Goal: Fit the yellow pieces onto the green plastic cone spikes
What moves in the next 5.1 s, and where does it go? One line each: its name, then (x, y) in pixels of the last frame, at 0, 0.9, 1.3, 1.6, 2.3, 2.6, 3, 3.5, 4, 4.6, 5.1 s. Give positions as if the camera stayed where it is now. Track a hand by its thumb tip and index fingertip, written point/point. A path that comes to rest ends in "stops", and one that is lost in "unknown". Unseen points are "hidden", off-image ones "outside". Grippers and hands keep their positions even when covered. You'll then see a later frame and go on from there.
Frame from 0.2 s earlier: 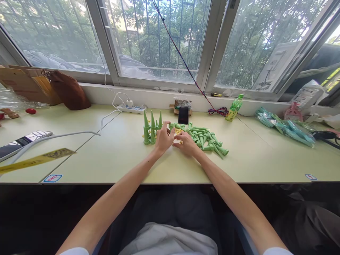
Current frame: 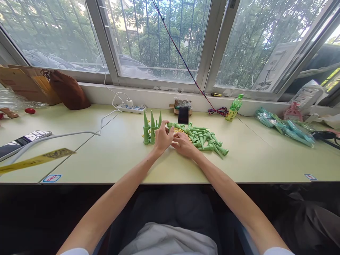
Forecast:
green plastic cone spike: (168, 132) (175, 141) (175, 145) (175, 145) (175, 145) (176, 145) (175, 145) (175, 145) (176, 145) (177, 143) (177, 143)
left hand: (173, 128)/(171, 123) (175, 135)/(174, 132) (176, 139)/(176, 136) (175, 136)/(176, 134) (176, 137)/(177, 137) (179, 139)/(179, 138) (178, 135)/(178, 141) (176, 137)/(176, 136) (176, 140)/(175, 136) (176, 137)/(176, 134) (176, 137)/(176, 133)
right hand: (172, 144)/(168, 143) (182, 140)/(178, 138) (182, 139)/(178, 137) (183, 138)/(178, 136) (182, 134)/(178, 133) (180, 132)/(177, 132) (180, 131)/(178, 133) (181, 129)/(182, 135) (180, 129)/(181, 135) (183, 129)/(182, 133) (184, 131)/(183, 133)

